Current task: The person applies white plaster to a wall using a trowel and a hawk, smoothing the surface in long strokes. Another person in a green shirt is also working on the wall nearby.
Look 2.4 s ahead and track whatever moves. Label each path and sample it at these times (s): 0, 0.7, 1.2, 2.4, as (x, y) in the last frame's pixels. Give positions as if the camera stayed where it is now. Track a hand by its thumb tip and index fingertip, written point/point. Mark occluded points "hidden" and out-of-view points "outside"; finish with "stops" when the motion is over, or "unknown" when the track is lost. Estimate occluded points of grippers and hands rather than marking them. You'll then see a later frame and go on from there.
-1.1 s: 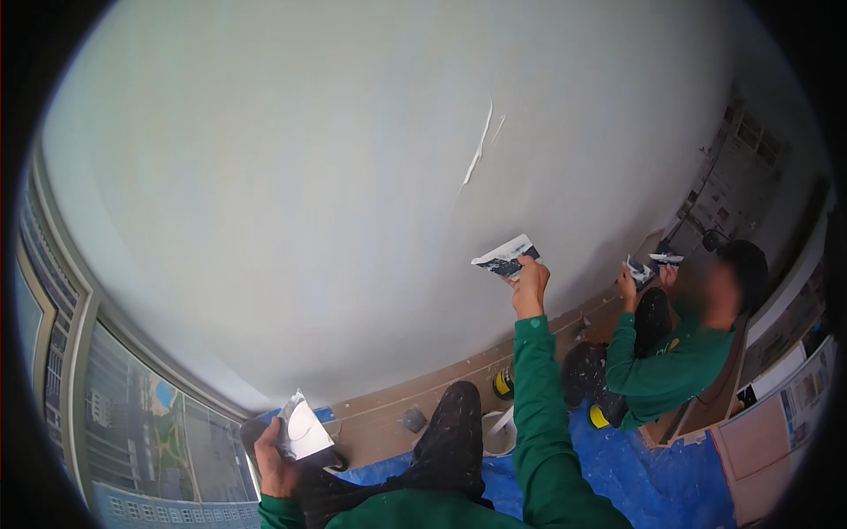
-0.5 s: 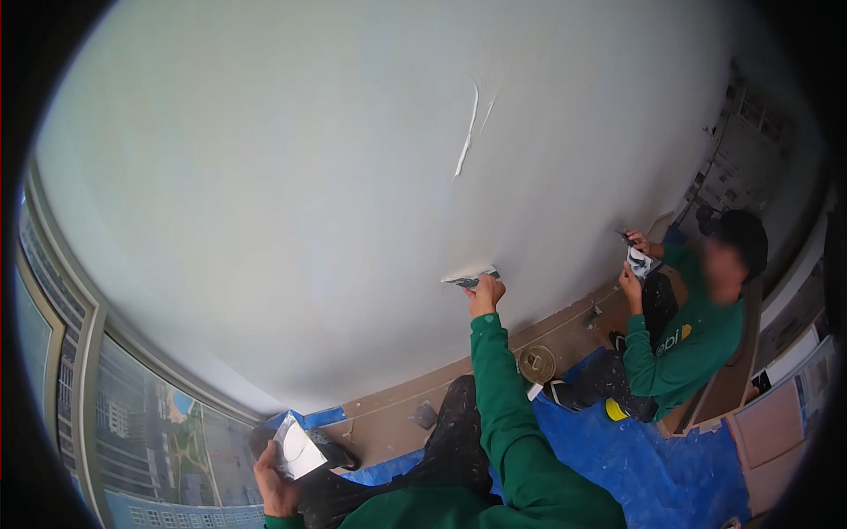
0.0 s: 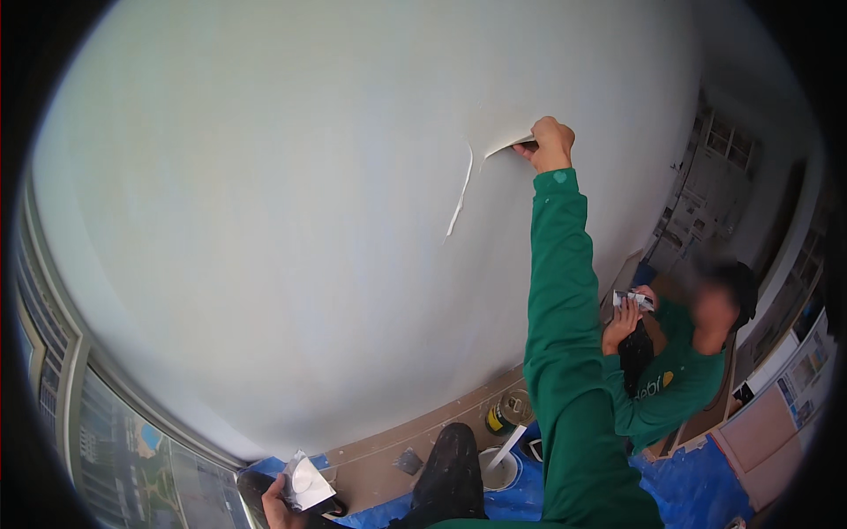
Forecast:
dark metal plaster scraper: (511, 143) (438, 259) (395, 312) (414, 373)
metal plate (hawk) with white plaster blob: (307, 483) (332, 397) (353, 340) (353, 367)
left hand: (278, 474)/(292, 467) (301, 392)/(316, 390) (313, 331)/(332, 332) (319, 342)/(335, 353)
right hand: (535, 125)/(531, 121) (470, 241)/(460, 235) (407, 325)/(394, 315) (437, 386)/(422, 372)

